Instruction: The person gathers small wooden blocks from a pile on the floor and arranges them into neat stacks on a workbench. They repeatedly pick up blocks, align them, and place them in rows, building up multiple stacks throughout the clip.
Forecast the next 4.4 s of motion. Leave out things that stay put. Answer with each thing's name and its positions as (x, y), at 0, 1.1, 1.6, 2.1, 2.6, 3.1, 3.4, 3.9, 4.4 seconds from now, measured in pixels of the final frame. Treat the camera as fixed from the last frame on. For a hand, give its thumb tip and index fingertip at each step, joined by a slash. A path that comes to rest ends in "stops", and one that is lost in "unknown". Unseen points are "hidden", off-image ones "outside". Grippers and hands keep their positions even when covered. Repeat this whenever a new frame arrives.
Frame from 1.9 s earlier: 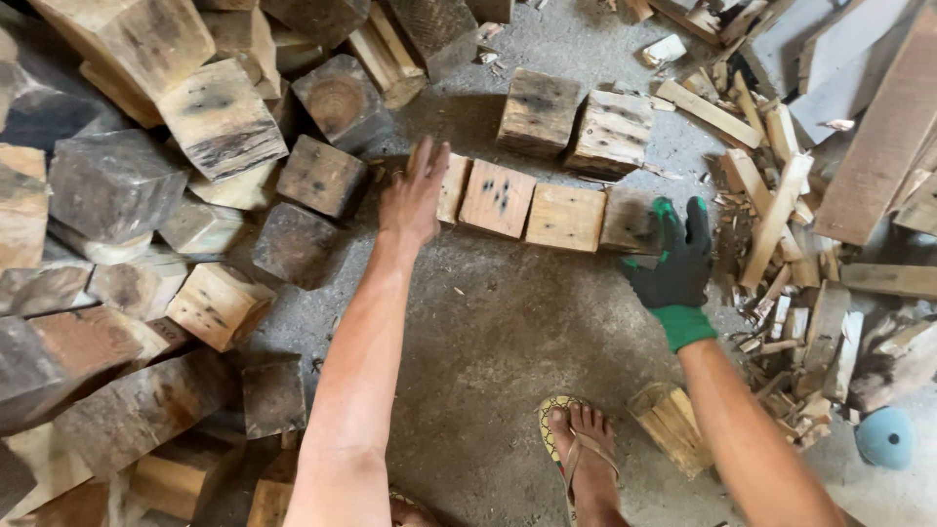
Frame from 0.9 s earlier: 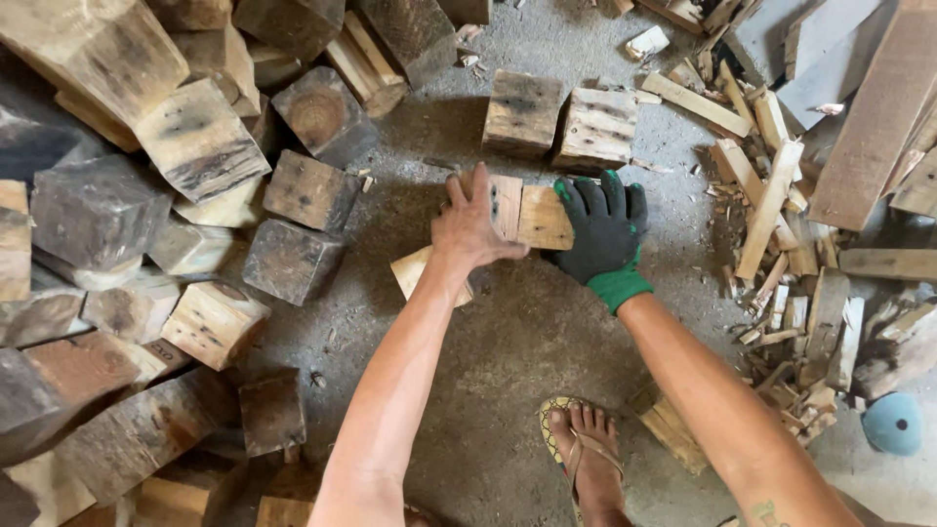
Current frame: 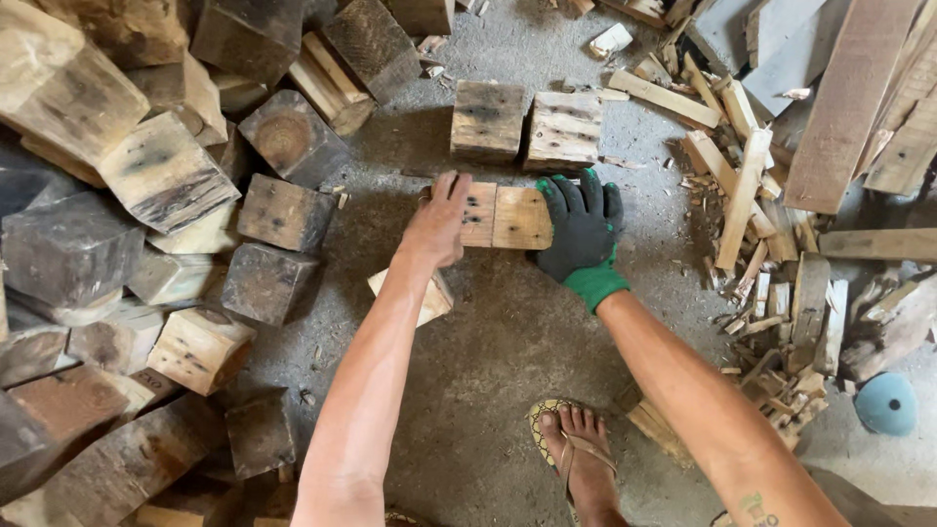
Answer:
pinkish wooden block with nail holes: (474, 214) hidden (515, 215) (486, 214) (504, 221) (517, 199) (515, 198) stops
tan wooden block: (523, 218) (532, 216) (558, 226) (580, 223) (562, 228) (572, 207) stops
dark gray block with black stains: hidden (595, 216) (618, 192) (420, 193) (454, 204) (460, 192) (459, 190) (444, 184) (444, 184)
left hand: (447, 240)/(465, 174) (495, 252)/(503, 172) (512, 254)/(500, 157) (427, 209)/(385, 144) (464, 261)/(430, 165) (483, 245)/(449, 158) (487, 239)/(437, 142) (432, 233)/(400, 176) (381, 298)/(372, 240)
right hand: (530, 244)/(545, 181) (591, 255)/(623, 178) (603, 241)/(678, 150) (488, 253)/(496, 166) (534, 263)/(577, 200) (553, 242)/(586, 188) (554, 244)/(584, 184) (587, 249)/(640, 189) (582, 254)/(639, 201)

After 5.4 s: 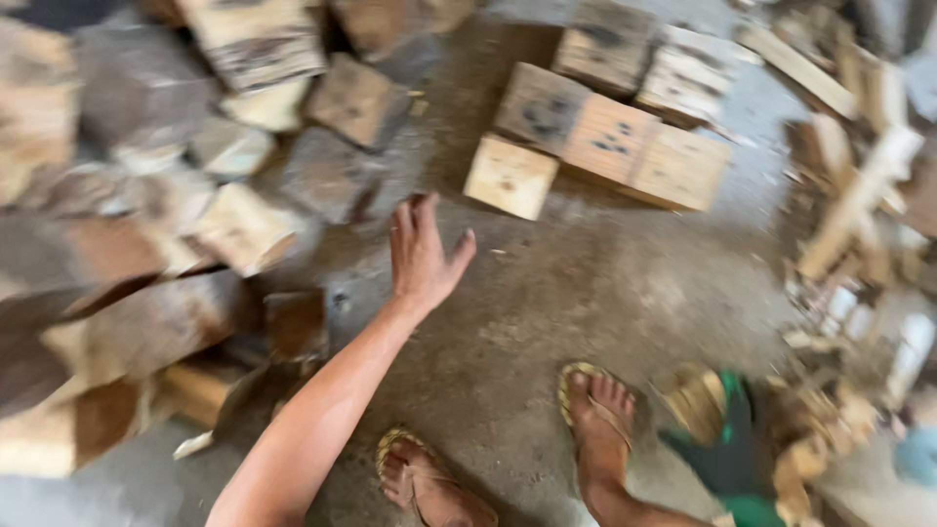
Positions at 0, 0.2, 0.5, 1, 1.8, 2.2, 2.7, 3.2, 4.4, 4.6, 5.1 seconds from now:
brown block with nail holes: (356, 101) (356, 101) (356, 101) (391, 145) (580, 214) (571, 216) (571, 205) (573, 205) (591, 207) stops
light wooden block with striped grain: (694, 401) (690, 393) (682, 372) (681, 373) (684, 374) (681, 374) (679, 374) (675, 378) (682, 373) (680, 373) (649, 278)
left hand: (469, 235)/(429, 188) (380, 218)/(316, 155) (402, 165)/(309, 96) (424, 201)/(338, 140) (601, 255)/(531, 205) (598, 250)/(517, 225) (588, 241)/(509, 214) (586, 243)/(514, 220) (539, 227)/(581, 161) (543, 236)/(568, 154) (498, 232)/(461, 139)
right hand: (645, 393)/(692, 359) (576, 373)/(602, 366) (580, 362)/(601, 363) (624, 386)/(664, 349) (658, 388)/(711, 349) (656, 389)/(709, 350) (646, 387)/(699, 348) (644, 393)/(699, 358) (662, 392)/(719, 350) (658, 388)/(713, 349) (626, 297)/(679, 254)

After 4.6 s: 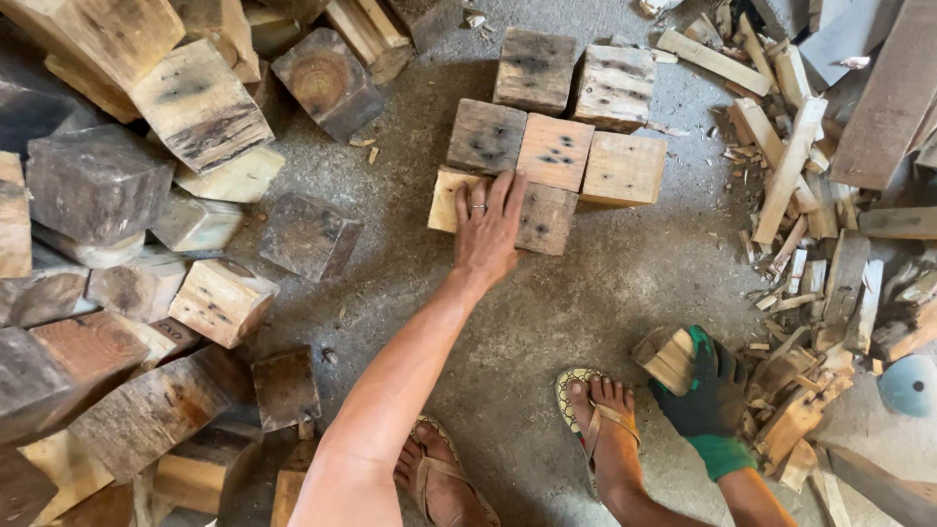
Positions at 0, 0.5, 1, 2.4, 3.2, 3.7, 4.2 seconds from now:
brown block with nail holes: (545, 218) (538, 220) (538, 220) (538, 220) (533, 264) (537, 226) (538, 229)
light wooden block with striped grain: (666, 359) (617, 274) (599, 250) (507, 385) stops
dark weathered gray wooden block: (309, 237) (309, 237) (309, 237) (477, 287) (608, 243) (605, 236) (729, 96)
left hand: (512, 252)/(519, 172) (469, 256)/(416, 176) (461, 263)/(415, 189) (421, 306)/(460, 247) (506, 312)/(536, 228) (494, 243)/(529, 195) (529, 277)/(523, 202)
right hand: (651, 378)/(693, 329) (602, 295)/(639, 246) (591, 283)/(626, 229) (524, 378)/(557, 242) (594, 278)/(648, 219) (590, 278)/(639, 209) (705, 144)/(789, 61)

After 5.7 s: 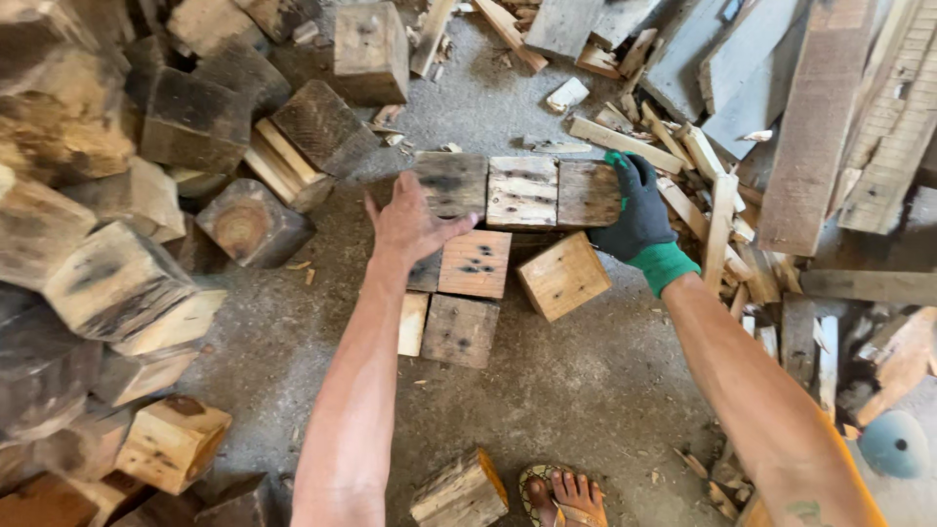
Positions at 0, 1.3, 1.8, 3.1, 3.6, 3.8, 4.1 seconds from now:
weathered gray-brown block with black smudge: (449, 187) (460, 178) (468, 135) (462, 218) (434, 249) (425, 268) (429, 288)
whitish block with dark streaks: (523, 193) (531, 180) (590, 159) (545, 259) (515, 256) (511, 272) (537, 281)
dark weathered gray wooden block: (589, 195) (604, 174) (722, 164) (621, 268) (597, 255) (597, 270) (655, 268)
left hand: (482, 224)/(407, 160) (472, 202)/(426, 183) (488, 191)/(418, 104) (450, 260)/(406, 190) (419, 271)/(389, 226) (412, 299)/(389, 250) (436, 323)/(410, 273)
right hand: (584, 225)/(614, 155) (604, 206)/(619, 165) (712, 180)/(732, 151) (610, 261)/(620, 240) (584, 265)/(604, 236) (584, 289)/(612, 248) (642, 302)/(679, 254)

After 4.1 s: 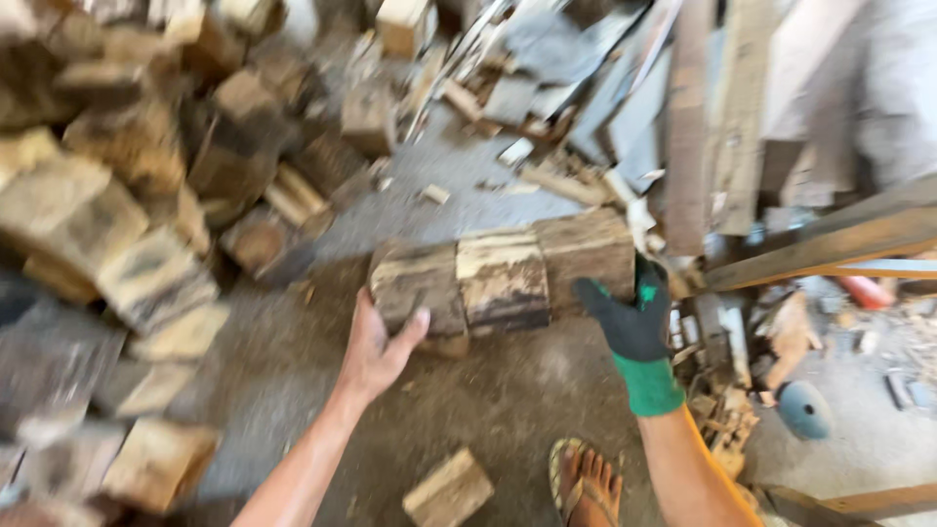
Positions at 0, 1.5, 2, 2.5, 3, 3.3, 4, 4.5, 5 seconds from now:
weathered gray-brown block with black smudge: (417, 288) outside outside hidden hidden hidden hidden hidden hidden
light wooden block with striped grain: (448, 489) (448, 489) (448, 489) (448, 489) (448, 489) (448, 489) (448, 489) (444, 469) (352, 417)
dark weathered gray wooden block: (586, 259) hidden hidden hidden outside outside hidden hidden hidden
dark brown wooden block: outside outside outside outside outside outside outside outside (199, 526)

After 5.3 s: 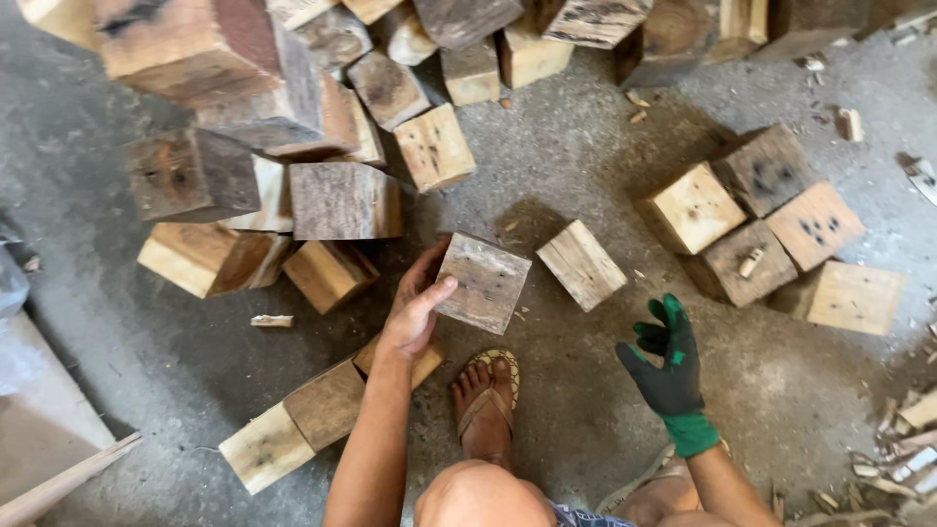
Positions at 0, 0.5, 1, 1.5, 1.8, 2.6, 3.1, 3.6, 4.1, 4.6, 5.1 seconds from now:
pale cream wooden block: (693, 209) (693, 209) (693, 209) (693, 209) (693, 209) (693, 209) (701, 219) (668, 226) (637, 216) (633, 212) (663, 223)
dark brown wooden block: (480, 283) (488, 230) (590, 380) (639, 288) (614, 150) (655, 159) (647, 163) (625, 200) (589, 199) (600, 188) (586, 188)
left hand: (453, 283)/(448, 240) (449, 232)/(470, 228) (582, 367)/(575, 326) (628, 278)/(618, 231) (612, 117)/(613, 100) (658, 150)/(638, 105) (655, 214)/(624, 133) (581, 228)/(643, 158) (572, 240)/(594, 153) (582, 229)/(606, 145) (594, 223)/(605, 153)
right hand: (623, 349)/(666, 300) (618, 356)/(635, 316) (582, 431)/(627, 347) (652, 397)/(730, 346) (662, 399)/(696, 363) (693, 370)/(722, 342) (675, 272)/(722, 222) (657, 256)/(684, 199) (633, 251)/(648, 194) (625, 243)/(649, 193) (656, 249)/(682, 182)

